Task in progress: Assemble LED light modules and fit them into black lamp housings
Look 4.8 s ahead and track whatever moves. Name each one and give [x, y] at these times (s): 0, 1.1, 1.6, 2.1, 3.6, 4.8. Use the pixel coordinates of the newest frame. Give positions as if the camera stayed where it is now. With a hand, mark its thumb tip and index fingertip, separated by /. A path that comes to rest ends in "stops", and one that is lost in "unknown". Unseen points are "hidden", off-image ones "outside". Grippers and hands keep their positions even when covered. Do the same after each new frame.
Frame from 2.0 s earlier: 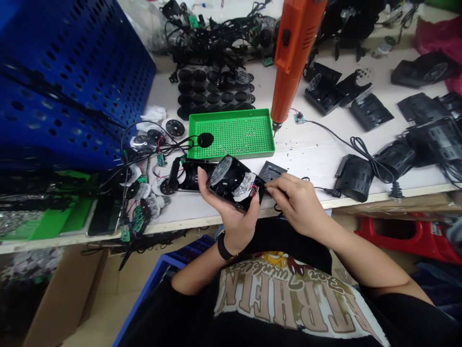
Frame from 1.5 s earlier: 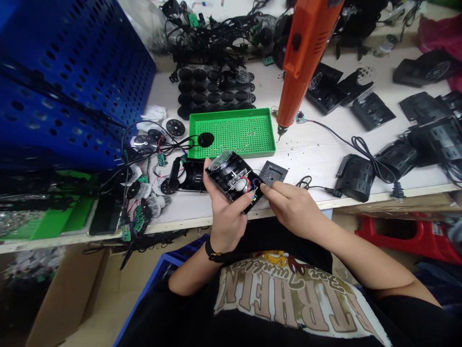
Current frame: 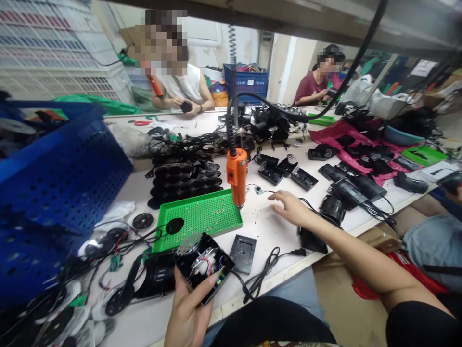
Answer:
black lamp housing with LED module and cord: [204, 266] [218, 257] [215, 255] [222, 260] [219, 278] [223, 278]
black housing cover shell: [332, 173] [332, 171] [312, 171] [328, 205] [235, 267] [232, 265]
left hand: [216, 267]/[191, 244] [232, 256]/[206, 234] [229, 258]/[203, 235] [214, 276]/[200, 240] [188, 292]/[202, 251] [196, 274]/[207, 243]
right hand: [273, 205]/[269, 201] [331, 166]/[336, 162] [308, 173]/[315, 173] [319, 227]/[320, 197] [227, 306]/[234, 239] [236, 285]/[234, 236]

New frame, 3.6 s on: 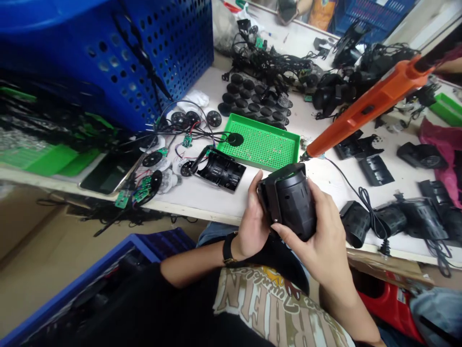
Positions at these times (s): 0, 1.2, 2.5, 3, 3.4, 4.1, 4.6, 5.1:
black lamp housing with LED module and cord: [273, 200] [275, 203] [275, 197] [265, 198] [267, 198] [280, 206] [287, 216] [283, 216]
black housing cover shell: [293, 201] [287, 198] [279, 194] [270, 198] [276, 199] [285, 209] [289, 219] [286, 218]
left hand: [251, 193]/[262, 171] [261, 184]/[269, 167] [291, 195]/[280, 180] [268, 198]/[265, 174] [271, 200]/[268, 183] [282, 204]/[274, 186] [270, 184]/[284, 180] [268, 183]/[280, 185]
right hand: [274, 224]/[306, 178] [286, 214]/[300, 176] [278, 219]/[296, 179] [284, 219]/[274, 207] [276, 222]/[270, 205] [284, 253]/[307, 182] [284, 256]/[300, 179] [283, 252]/[297, 182]

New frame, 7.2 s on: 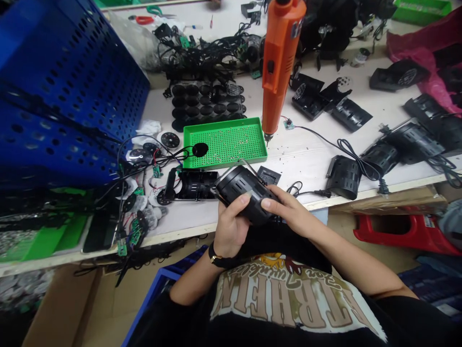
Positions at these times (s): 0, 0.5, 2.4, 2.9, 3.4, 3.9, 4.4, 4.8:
black lamp housing with LED module and cord: [244, 194] [238, 184] [225, 181] [241, 194] [256, 201] [274, 211] [279, 209] [282, 209]
black housing cover shell: [244, 195] [239, 185] [227, 183] [243, 195] [257, 204] [275, 213] [280, 212] [284, 213]
left hand: [246, 192]/[241, 179] [235, 181]/[232, 172] [217, 174]/[222, 166] [246, 194]/[242, 185] [274, 219]/[261, 194] [286, 221]/[272, 187] [290, 236]/[270, 198] [284, 238]/[268, 203]
right hand: [260, 201]/[258, 195] [244, 214]/[255, 172] unknown

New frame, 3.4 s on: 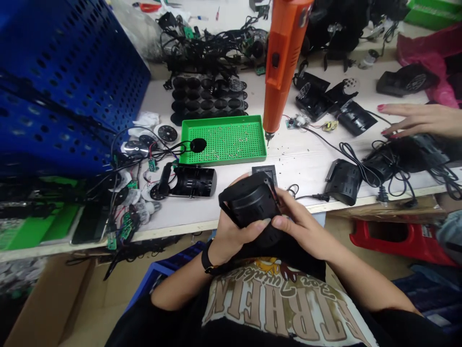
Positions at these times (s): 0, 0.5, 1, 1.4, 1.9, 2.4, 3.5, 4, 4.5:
black lamp housing with LED module and cord: [250, 202] [265, 214] [247, 216] [251, 216] [232, 188] [239, 175] hidden hidden hidden
black housing cover shell: [252, 205] [266, 217] [248, 219] [252, 220] [232, 190] [239, 177] hidden hidden hidden
black housing with plug cord: [380, 166] [380, 166] [380, 166] [380, 166] [380, 166] [380, 166] [380, 166] [380, 166] [349, 151]
left hand: [268, 222]/[257, 195] [281, 225]/[268, 188] [284, 241]/[265, 200] [276, 243]/[263, 205] [240, 181]/[255, 177] [233, 170]/[247, 169] unknown
right hand: [269, 218]/[263, 186] [275, 199]/[262, 188] [290, 214]/[275, 178] [288, 223]/[277, 189] [263, 134]/[253, 149] [252, 181]/[243, 165] [322, 194]/[312, 184] [432, 229]/[434, 194] [429, 177]/[421, 170]

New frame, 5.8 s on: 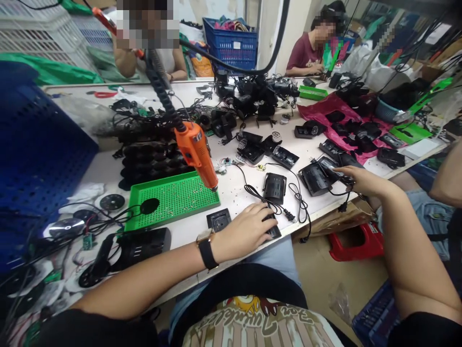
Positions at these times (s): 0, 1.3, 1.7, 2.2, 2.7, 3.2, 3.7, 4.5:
black square plate: [219, 221] [219, 221] [219, 221] [219, 221] [218, 227] [220, 229] [206, 241] [208, 241]
white LED module with wires: hidden hidden hidden hidden [273, 111] [230, 214] [213, 236] [211, 237]
left hand: [270, 236]/[276, 225] [225, 248]/[229, 234] [221, 253]/[226, 241] [217, 255]/[221, 243] [217, 245]/[217, 232] [227, 239]/[215, 215] [216, 251]/[202, 227] [218, 252]/[201, 227]
right hand: [348, 187]/[331, 170] [277, 175]/[277, 171] [251, 153]/[244, 151] [214, 174]/[215, 167] [285, 114]/[263, 103] [217, 231]/[231, 206] [201, 252]/[209, 234] [217, 248]/[205, 233]

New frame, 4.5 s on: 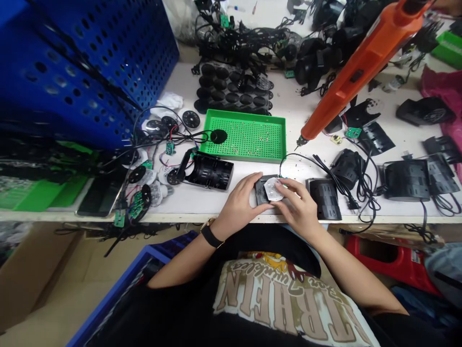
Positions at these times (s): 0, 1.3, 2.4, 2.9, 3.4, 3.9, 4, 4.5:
orange electric screwdriver: [359, 72] [330, 60] [299, 59] [290, 61] [300, 64] [332, 63] [325, 64] [311, 73]
small black round disc: hidden hidden [232, 115] [246, 114] [253, 118] [258, 145] [259, 147] [255, 151]
left hand: [271, 204]/[265, 175] [224, 139]/[224, 125] [235, 117]/[231, 108] [249, 115]/[244, 97] [256, 131]/[262, 96] [265, 157]/[266, 143] [267, 159]/[270, 145] [263, 163]/[262, 151]
right hand: [274, 200]/[273, 183] [291, 123]/[311, 90] [252, 93]/[273, 80] [243, 106]/[266, 87] [249, 104]/[271, 88] [288, 81]/[302, 84] [285, 82]/[297, 84] [275, 87]/[281, 89]

